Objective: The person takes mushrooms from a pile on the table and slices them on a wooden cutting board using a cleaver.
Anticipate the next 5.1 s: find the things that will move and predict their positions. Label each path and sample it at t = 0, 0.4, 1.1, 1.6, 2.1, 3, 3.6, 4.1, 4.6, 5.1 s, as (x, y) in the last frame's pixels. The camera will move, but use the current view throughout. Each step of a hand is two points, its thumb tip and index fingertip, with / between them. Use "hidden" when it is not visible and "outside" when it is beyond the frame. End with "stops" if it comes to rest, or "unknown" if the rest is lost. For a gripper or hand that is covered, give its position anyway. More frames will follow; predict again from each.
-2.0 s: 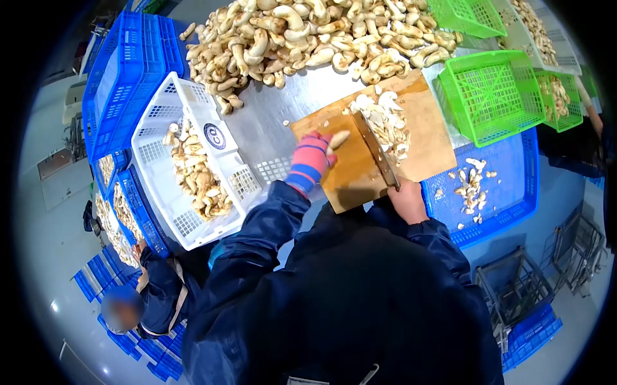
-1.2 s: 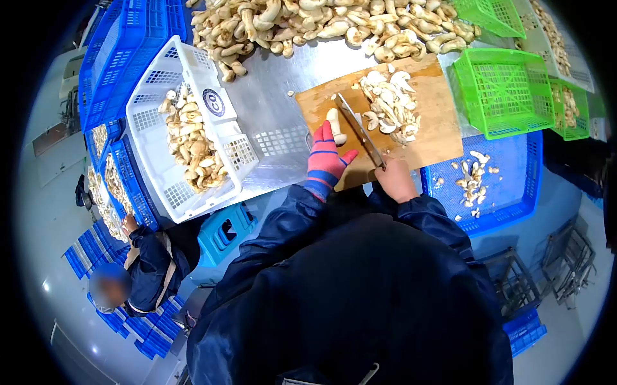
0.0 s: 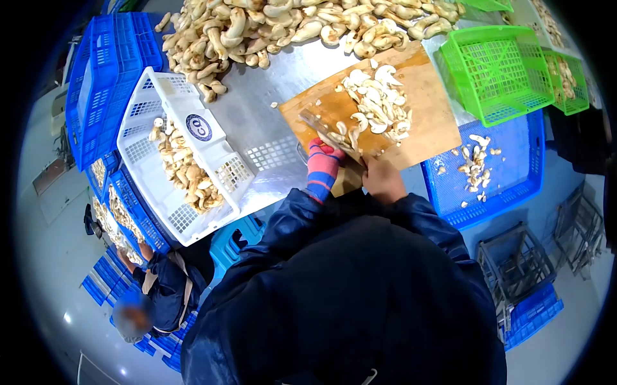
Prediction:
steel cleaver: (331, 137) (347, 168) (367, 115) (364, 118) (364, 118) (358, 136) (342, 154) (339, 171) (339, 162) (359, 115)
thick pale mushroom: (334, 148) (332, 156) (328, 141) (313, 120) hidden hidden hidden hidden hidden hidden
straight-stemmed mushroom: hidden hidden hidden hidden hidden (338, 141) (329, 149) (327, 158) (328, 155) (326, 148)
left hand: (343, 149)/(325, 141) (338, 150)/(339, 142) (315, 158)/(328, 135) (316, 120)/(317, 118) (224, 77)/(205, 90) (343, 155)/(331, 145) (333, 144)/(325, 140) (327, 147)/(324, 143) (333, 149)/(322, 140) (325, 145)/(318, 145)
right hand: (367, 168)/(369, 164) (380, 205)/(385, 195) (387, 155)/(388, 149) (383, 158)/(384, 149) (381, 158)/(384, 150) (381, 176)/(381, 167) (375, 186)/(379, 180) (378, 206)/(382, 196) (375, 201)/(375, 191) (380, 154)/(381, 148)

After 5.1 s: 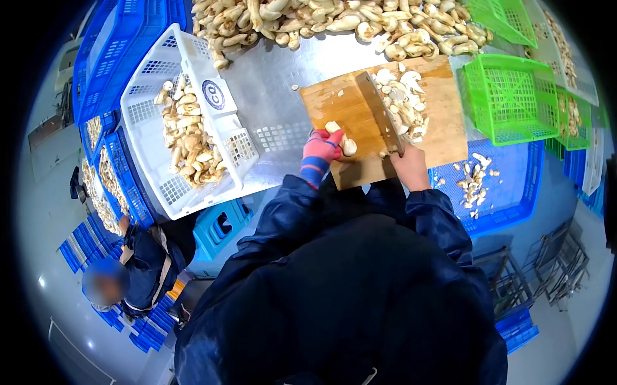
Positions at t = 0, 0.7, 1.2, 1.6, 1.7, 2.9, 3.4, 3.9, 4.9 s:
steel cleaver: (381, 113) (377, 115) (375, 121) (376, 139) (374, 134) (354, 158) (347, 154) (349, 114) (373, 112)
slender mushroom: hidden hidden (344, 131) (341, 133) (341, 132) (343, 159) (341, 160) (337, 138) hidden
left hand: (340, 136)/(331, 135) (238, 62)/(225, 57) (338, 148)/(337, 129) (337, 147)/(337, 130) (336, 147)/(336, 130) (351, 150)/(348, 139) (349, 149)/(339, 137) (344, 145)/(338, 139) (245, 49)/(231, 50)
right hand: (395, 153)/(396, 148) (390, 155)/(392, 149) (397, 163)/(398, 156) (399, 175)/(398, 168) (395, 171)/(395, 165) (387, 200)/(392, 191) (382, 191)/(386, 185) (378, 153)/(379, 149) (389, 152)/(392, 141)

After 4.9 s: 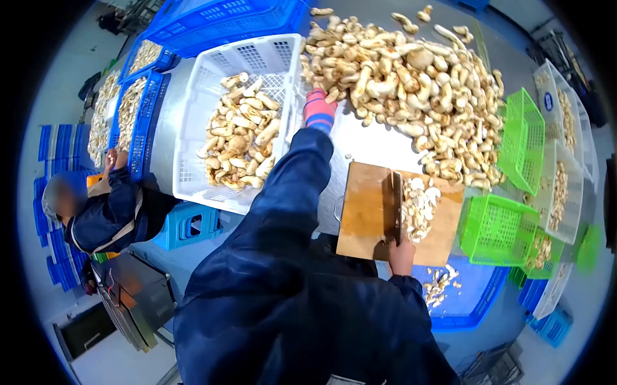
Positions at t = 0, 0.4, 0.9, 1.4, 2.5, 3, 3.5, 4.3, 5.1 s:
steel cleaver: (397, 207) (396, 213) (388, 204) (372, 218) (403, 206) (401, 206) (403, 206) (399, 217) (376, 220)
small mushroom: (331, 96) (371, 198) (366, 207) (360, 214) (367, 210) hidden hidden hidden hidden
long curved mushroom: hidden hidden hidden hidden hidden (363, 69) (364, 208) (375, 213) (363, 216)
brown-stained round-capped mushroom: hidden hidden hidden hidden hidden hidden (385, 168) (393, 142) (393, 142)
left hand: (336, 103)/(326, 95) (364, 203)/(369, 194) (370, 204)/(364, 205) (366, 220)/(361, 211) (370, 208)/(362, 194) (371, 83)/(357, 75) (363, 193)/(367, 193) (367, 226)/(368, 208) (365, 229)/(356, 215)
right hand: (395, 241)/(400, 234) (397, 248)/(399, 246) (387, 240)/(387, 240) (379, 254)/(382, 251) (400, 239)/(402, 236) (398, 239)/(400, 231) (399, 239)/(401, 235) (400, 255)/(401, 250) (383, 257)/(385, 255)

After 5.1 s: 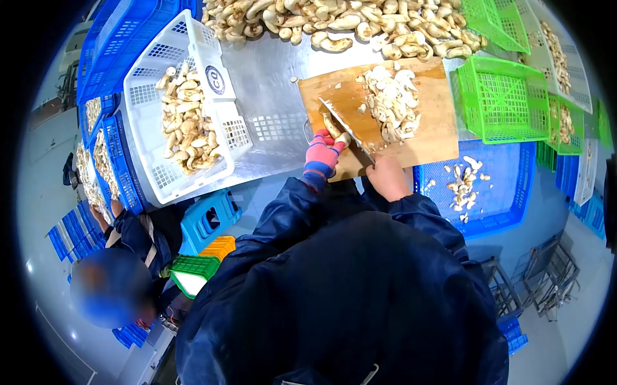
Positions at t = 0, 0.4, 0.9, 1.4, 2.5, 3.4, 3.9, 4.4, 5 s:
steel cleaver: (346, 129) (351, 152) (345, 145) (351, 149) (367, 107) (371, 106) (365, 124) (359, 113) (344, 128)
long curved mushroom: (335, 131) (335, 155) (335, 156) (334, 157) (327, 129) hidden hidden hidden hidden
brown-stained round-capped mushroom: (332, 43) (332, 43) (332, 43) (332, 43) (332, 43) (332, 67) (337, 124) (325, 132) (334, 134)
left hand: (343, 144)/(328, 134) (340, 157)/(342, 140) (342, 151)/(337, 138) (343, 145)/(334, 136) (329, 123)/(317, 121) (333, 71)/(331, 64) (339, 129)/(332, 116) (315, 130)/(323, 118) (335, 133)/(324, 128)
right hand: (372, 166)/(375, 163) (382, 192)/(386, 184) (376, 184)/(378, 178) (381, 189)/(382, 180) (383, 145)/(383, 139) (382, 147)/(382, 140) (388, 164)/(389, 161) (377, 156)/(379, 156) (365, 167)/(367, 162)

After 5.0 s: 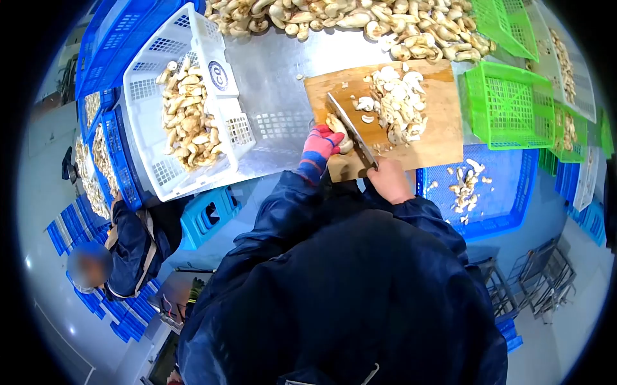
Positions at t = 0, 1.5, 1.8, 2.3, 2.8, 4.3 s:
steel cleaver: (351, 129) (347, 149) (329, 130) (358, 112) (363, 110) (355, 122)
brown-stained round-capped mushroom: (339, 134) (331, 152) (334, 148) (335, 137) hidden hidden
left hand: (341, 134)/(330, 128) (330, 136)/(331, 129) (336, 139)/(327, 131) (331, 138)/(329, 133) (197, 89)/(205, 79) (338, 134)/(335, 130)
right hand: (371, 169)/(373, 165) (384, 190)/(385, 184) (362, 162)/(363, 158) (382, 149)/(382, 145) (382, 150)/(382, 140) (376, 161)/(378, 158)

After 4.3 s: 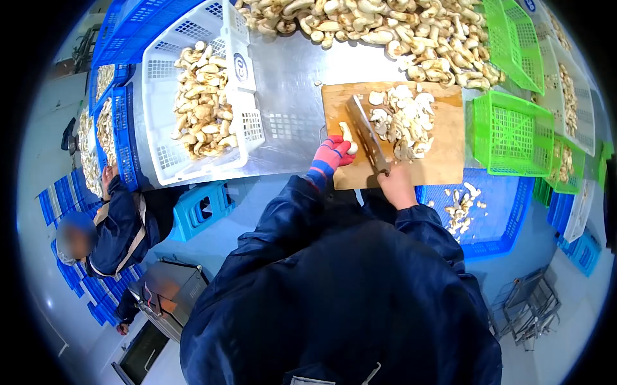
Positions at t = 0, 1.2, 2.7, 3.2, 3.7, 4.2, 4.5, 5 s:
steel cleaver: (366, 133) (351, 129) (368, 134) (364, 158) (369, 119) (385, 125) stops
short cream mushroom: (348, 138) (352, 139) (355, 140) (342, 157) (357, 139) hidden hidden hidden
beige mushroom: hidden hidden hidden hidden hidden hidden (322, 37) (348, 109)
left hand: (348, 143)/(344, 139) (360, 145)/(349, 144) (350, 145)/(342, 138) (350, 144)/(347, 135) (356, 138)/(346, 134) (326, 40)/(316, 38) (314, 26)/(307, 27) (337, 114)/(343, 101)
right hand: (382, 172)/(384, 170) (375, 166)/(377, 164) (383, 176)/(383, 173) (383, 207)/(389, 197) (384, 161)/(385, 158) (394, 164)/(397, 154) (392, 164)/(396, 159) (389, 163)/(397, 153)

